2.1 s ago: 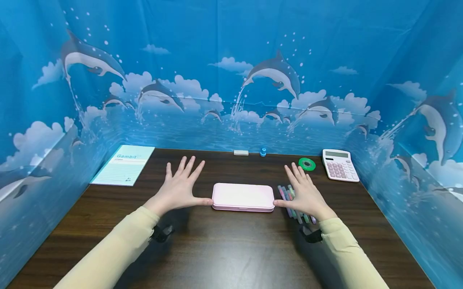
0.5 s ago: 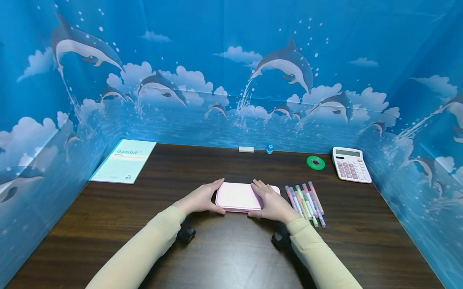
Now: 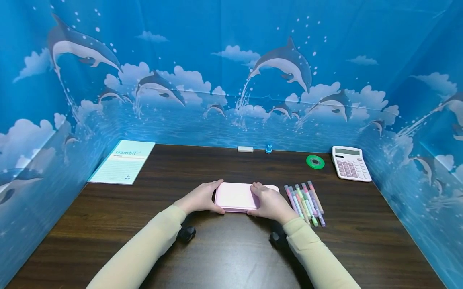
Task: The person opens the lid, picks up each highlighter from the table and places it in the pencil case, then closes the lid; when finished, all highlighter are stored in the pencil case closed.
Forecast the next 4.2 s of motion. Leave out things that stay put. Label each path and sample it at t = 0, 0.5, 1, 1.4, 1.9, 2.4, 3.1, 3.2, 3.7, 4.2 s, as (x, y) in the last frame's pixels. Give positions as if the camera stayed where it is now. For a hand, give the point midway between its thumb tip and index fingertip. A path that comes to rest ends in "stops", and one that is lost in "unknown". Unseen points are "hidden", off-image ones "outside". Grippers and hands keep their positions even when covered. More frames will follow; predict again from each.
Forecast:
right hand: (243, 200) (245, 204) (246, 209) (246, 209) (245, 210) (246, 207) (250, 189) (252, 186) (268, 172) (272, 168)

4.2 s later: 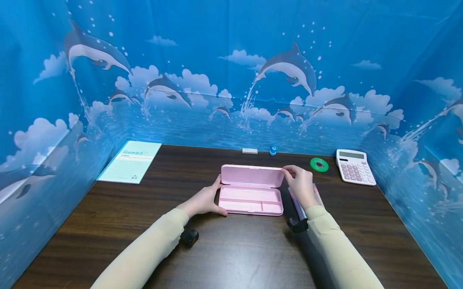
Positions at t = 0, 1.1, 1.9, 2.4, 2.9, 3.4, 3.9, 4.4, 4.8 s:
peach highlighter: (319, 198) (319, 198) (319, 198) (319, 198) (321, 199) (323, 198) (319, 193) (302, 193) (285, 191)
right hand: (277, 169) (277, 168) (307, 185) (317, 200) (319, 203) (322, 204) (320, 201) (302, 197) (284, 195)

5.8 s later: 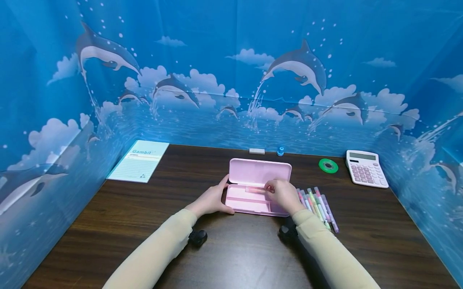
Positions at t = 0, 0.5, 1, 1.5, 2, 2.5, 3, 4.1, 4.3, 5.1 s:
purple highlighter: (331, 214) (331, 214) (331, 214) (331, 214) (331, 214) (332, 214) (335, 213) (313, 198) (304, 196) (265, 195)
right hand: (260, 192) (270, 190) (290, 190) (316, 200) (327, 212) (327, 213) (330, 214) (309, 201) (301, 199) (261, 195)

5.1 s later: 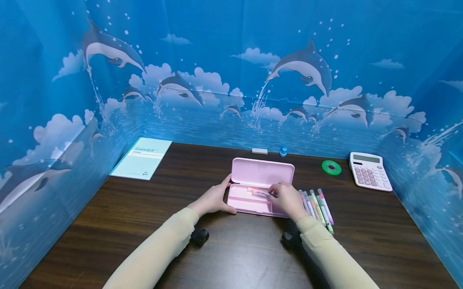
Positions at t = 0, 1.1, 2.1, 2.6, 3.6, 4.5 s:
pink highlighter: (326, 206) (326, 206) (326, 206) (328, 205) (328, 201) (295, 192)
right hand: (263, 196) (282, 194) (321, 205) (326, 209) (327, 207) (293, 196)

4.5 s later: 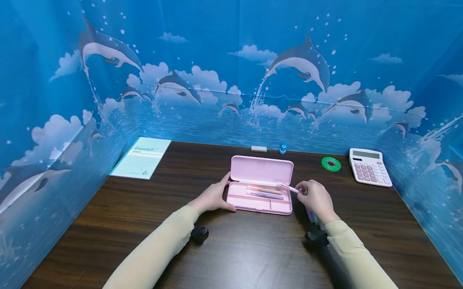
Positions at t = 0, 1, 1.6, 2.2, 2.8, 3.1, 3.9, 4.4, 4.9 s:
pink highlighter: (294, 189) (263, 190) stops
green highlighter: (326, 212) (326, 212) (326, 212) (326, 212) (326, 212) (326, 212) (328, 205) (313, 197) (287, 192)
right hand: (292, 193) (260, 190) (281, 190) (310, 197) (321, 208) (320, 208) (323, 206) (307, 199) (283, 194)

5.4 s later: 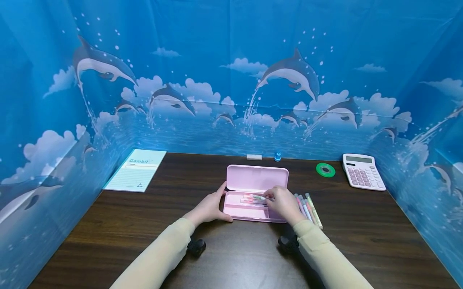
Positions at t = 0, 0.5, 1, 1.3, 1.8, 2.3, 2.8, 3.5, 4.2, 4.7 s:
yellow highlighter: (313, 210) (313, 210) (313, 210) (313, 210) (313, 210) (315, 211) (318, 209) (313, 204) (284, 202) (258, 204)
right hand: (259, 200) (253, 199) (276, 198) (293, 200) (310, 209) (312, 212) (316, 214) (310, 208) (283, 206) (257, 206)

